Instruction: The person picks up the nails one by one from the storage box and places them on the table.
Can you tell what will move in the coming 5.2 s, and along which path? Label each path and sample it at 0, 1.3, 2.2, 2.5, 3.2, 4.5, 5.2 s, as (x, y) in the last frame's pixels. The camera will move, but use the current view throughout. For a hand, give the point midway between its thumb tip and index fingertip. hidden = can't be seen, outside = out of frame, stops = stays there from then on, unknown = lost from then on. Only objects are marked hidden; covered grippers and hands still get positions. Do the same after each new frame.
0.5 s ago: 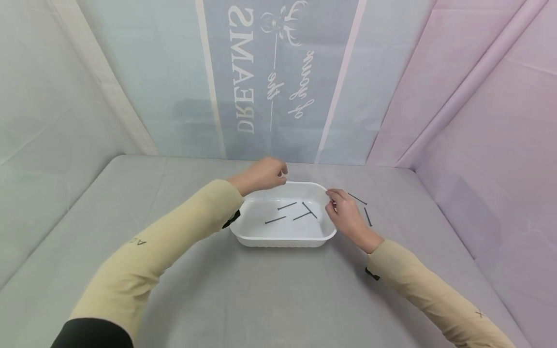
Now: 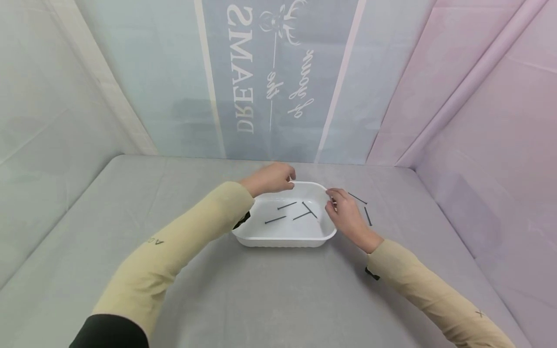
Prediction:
dark metal nail: (287, 205) (287, 205) hidden hidden (294, 202) hidden (289, 180)
left hand: (298, 184) (300, 200) (297, 204) (299, 205) (298, 205) (298, 188) (293, 182)

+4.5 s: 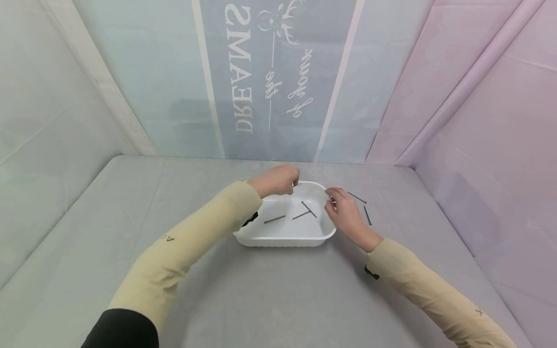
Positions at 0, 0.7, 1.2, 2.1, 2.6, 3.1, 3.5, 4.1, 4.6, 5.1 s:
dark metal nail: hidden (288, 180) (281, 176) (266, 172) (250, 170) (238, 169) (231, 171) (222, 176) (217, 183) (215, 191)
left hand: (297, 188) (292, 182) (286, 177) (270, 171) (256, 168) (241, 167) (232, 168) (223, 174) (219, 183) (216, 191)

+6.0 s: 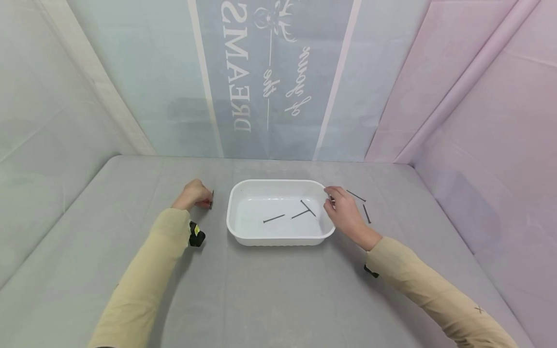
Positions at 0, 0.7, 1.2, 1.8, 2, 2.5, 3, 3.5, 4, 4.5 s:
left hand: (209, 201) (210, 195) (216, 184) (226, 175) (230, 173) (242, 171) (257, 174) (269, 178) (279, 185) (285, 191)

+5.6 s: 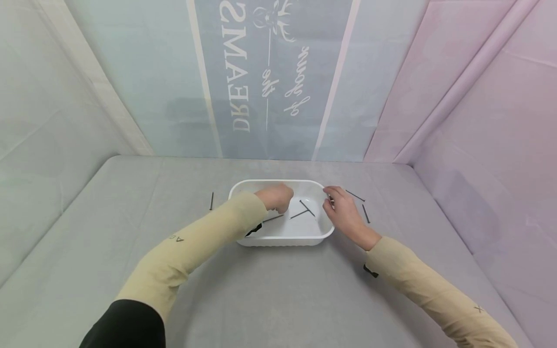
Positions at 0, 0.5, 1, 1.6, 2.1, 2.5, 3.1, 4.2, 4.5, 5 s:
dark metal nail: (272, 218) (272, 218) hidden hidden hidden (273, 198) (268, 194) (262, 181) (256, 177) (247, 174)
left hand: (285, 208) (282, 210) (281, 211) (285, 208) (286, 200) (285, 194) (282, 190) (272, 178) (266, 173) (256, 168)

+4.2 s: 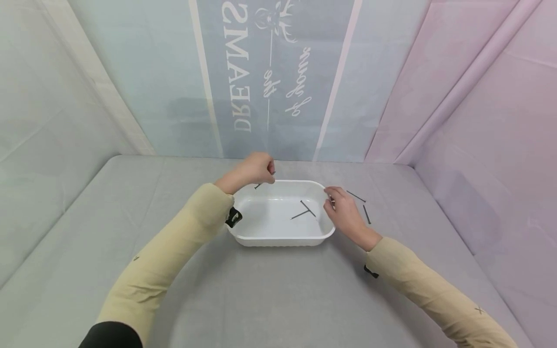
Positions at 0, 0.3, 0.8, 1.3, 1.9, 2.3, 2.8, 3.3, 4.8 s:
dark metal nail: (263, 181) (258, 177) (248, 174) (232, 174) (219, 178) (210, 183) (203, 191) (198, 196) (190, 209)
left hand: (273, 178) (267, 173) (257, 168) (240, 166) (224, 168) (214, 175) (205, 183) (198, 190) (186, 204)

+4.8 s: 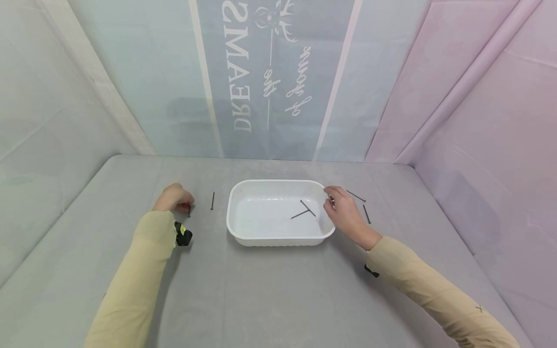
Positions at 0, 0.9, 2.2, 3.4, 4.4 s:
left hand: (186, 204) (196, 190) (232, 177) (264, 174) (292, 171)

